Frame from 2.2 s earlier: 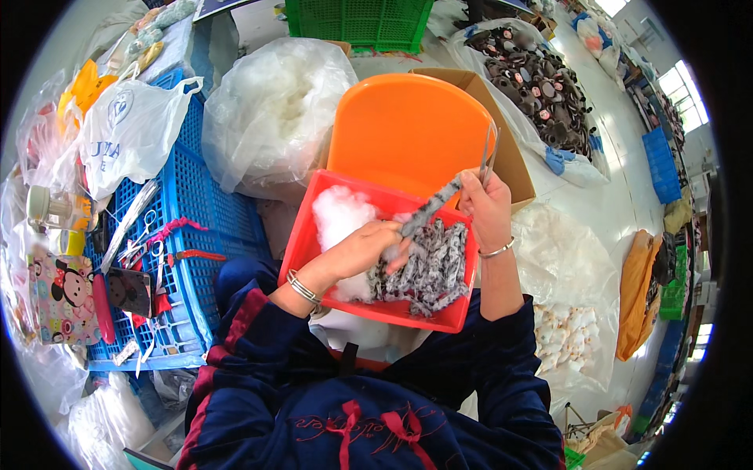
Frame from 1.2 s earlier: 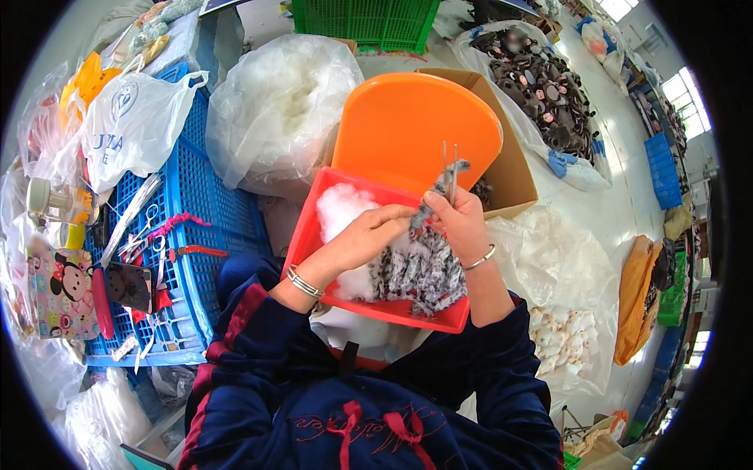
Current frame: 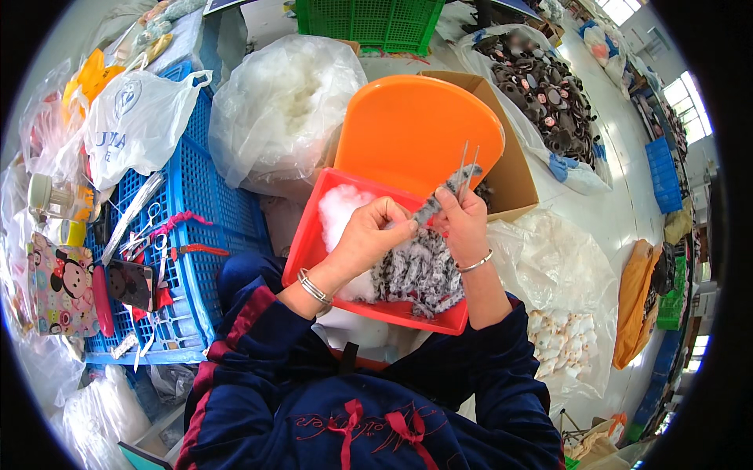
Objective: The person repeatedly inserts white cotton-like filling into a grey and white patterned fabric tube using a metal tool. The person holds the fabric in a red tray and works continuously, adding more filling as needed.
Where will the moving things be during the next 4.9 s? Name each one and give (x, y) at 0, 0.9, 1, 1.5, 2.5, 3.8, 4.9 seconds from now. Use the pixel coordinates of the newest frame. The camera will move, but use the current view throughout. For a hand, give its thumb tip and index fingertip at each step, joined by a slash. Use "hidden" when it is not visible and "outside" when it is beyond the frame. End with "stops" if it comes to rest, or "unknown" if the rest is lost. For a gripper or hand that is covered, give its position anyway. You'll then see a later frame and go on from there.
metal tweezers: (465, 174) (442, 190) (443, 191) (482, 167) (428, 189) (413, 203) (416, 213)
grey striped plush tube: (444, 194) (427, 191) (427, 192) (447, 205) (361, 195) (342, 180) (351, 170)
left hand: (413, 225)/(408, 223) (409, 235)/(403, 234) (410, 237)/(404, 236) (415, 252)/(407, 249) (399, 205)/(400, 206) (373, 185)/(381, 192) (382, 193)/(379, 209)
right hand: (439, 191)/(438, 199) (415, 218)/(415, 216) (416, 215)/(417, 214) (459, 184)/(458, 186) (407, 217)/(407, 208) (424, 218)/(431, 213) (431, 225)/(435, 221)

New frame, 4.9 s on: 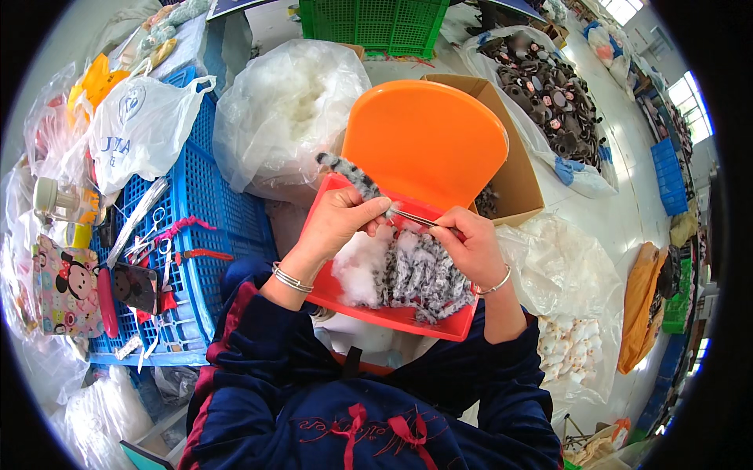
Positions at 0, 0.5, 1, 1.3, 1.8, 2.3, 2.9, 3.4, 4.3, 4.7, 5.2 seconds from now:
metal tweezers: (419, 220) (416, 222) (410, 216) (422, 205) (411, 211) (413, 208) (413, 210) (410, 224) (424, 218) (451, 201) (564, 178)
grey striped plush tube: (354, 176) (361, 176) (358, 178) (348, 187) (342, 206) (340, 202) (339, 203) (352, 217) (361, 210) (396, 206) (556, 170)
left hand: (385, 199)/(382, 215) (388, 202)/(386, 215) (386, 201)/(386, 212) (378, 197)/(383, 199) (380, 199)/(376, 190) (376, 195)/(373, 186) (377, 195)/(376, 188) (389, 207)/(393, 201) (388, 206)/(400, 204) (376, 189)/(378, 197) (377, 193)/(384, 199)
right hand: (435, 232)/(438, 228) (425, 231)/(431, 228) (426, 230)/(427, 231) (435, 222)/(436, 221) (420, 224)/(426, 221) (425, 223)/(432, 222) (424, 224)/(431, 224) (417, 230)/(423, 230) (408, 231)/(413, 212) (436, 217)/(441, 219) (544, 173)/(545, 172)

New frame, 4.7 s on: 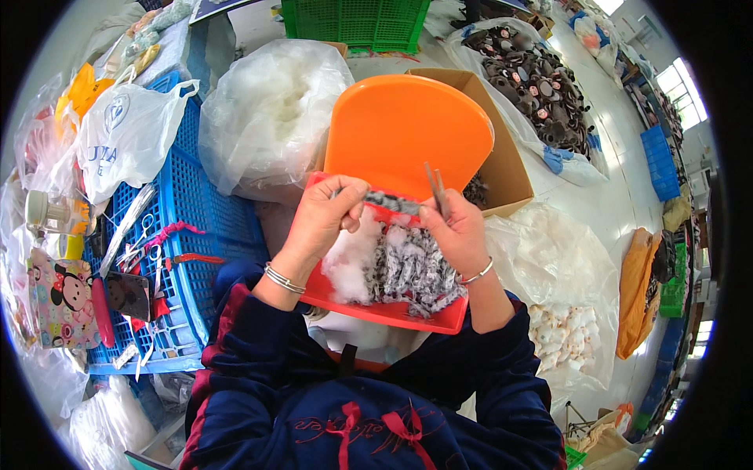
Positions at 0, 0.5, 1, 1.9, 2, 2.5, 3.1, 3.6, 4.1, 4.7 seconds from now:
metal tweezers: (438, 194) (552, 166) (405, 213) (426, 187) (439, 184) (430, 196) (418, 213) (404, 209) (404, 213) (406, 216)
grey striped plush tube: (382, 201) (543, 158) hidden hidden hidden hidden hidden hidden hidden hidden
grey and white fabric tube: hidden hidden hidden (389, 233) (397, 225) (397, 215) (379, 187) (350, 165) (354, 169) (356, 179)
left hand: (361, 185)/(364, 193) (363, 189)/(370, 195) (386, 244)/(390, 236) (378, 251)/(372, 251) (382, 243)/(383, 254) (382, 234)/(391, 247) (385, 209)/(391, 219) (368, 188)/(376, 190) (369, 192)/(377, 195) (373, 200)/(372, 210)
right hand: (423, 210)/(428, 212) (531, 162)/(532, 161) (403, 227)/(403, 222) (414, 198)/(409, 202) (425, 194)/(415, 200) (421, 208)/(418, 211) (407, 224)/(409, 212) (411, 222)/(420, 218) (415, 224)/(423, 221) (417, 227)/(425, 225)

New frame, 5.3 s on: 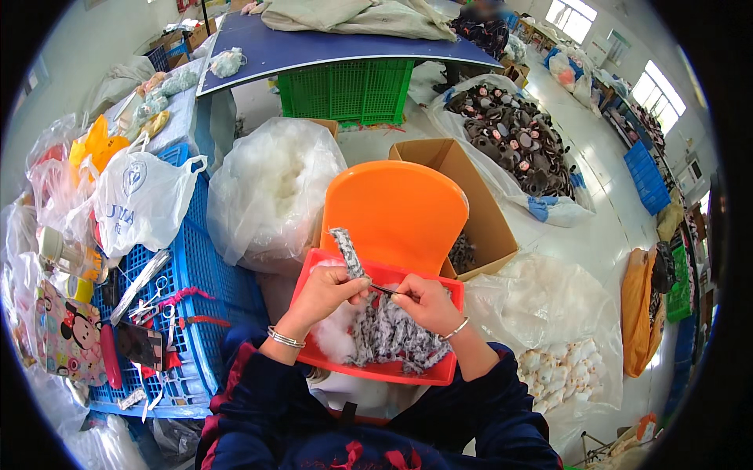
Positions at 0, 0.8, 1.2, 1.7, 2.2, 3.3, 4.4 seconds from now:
left hand: (368, 284)/(366, 292) (357, 276)/(356, 282) (358, 277)/(359, 281) (357, 267)/(361, 273) (359, 269)/(361, 277) (357, 278)/(362, 279) (360, 278)/(358, 286)

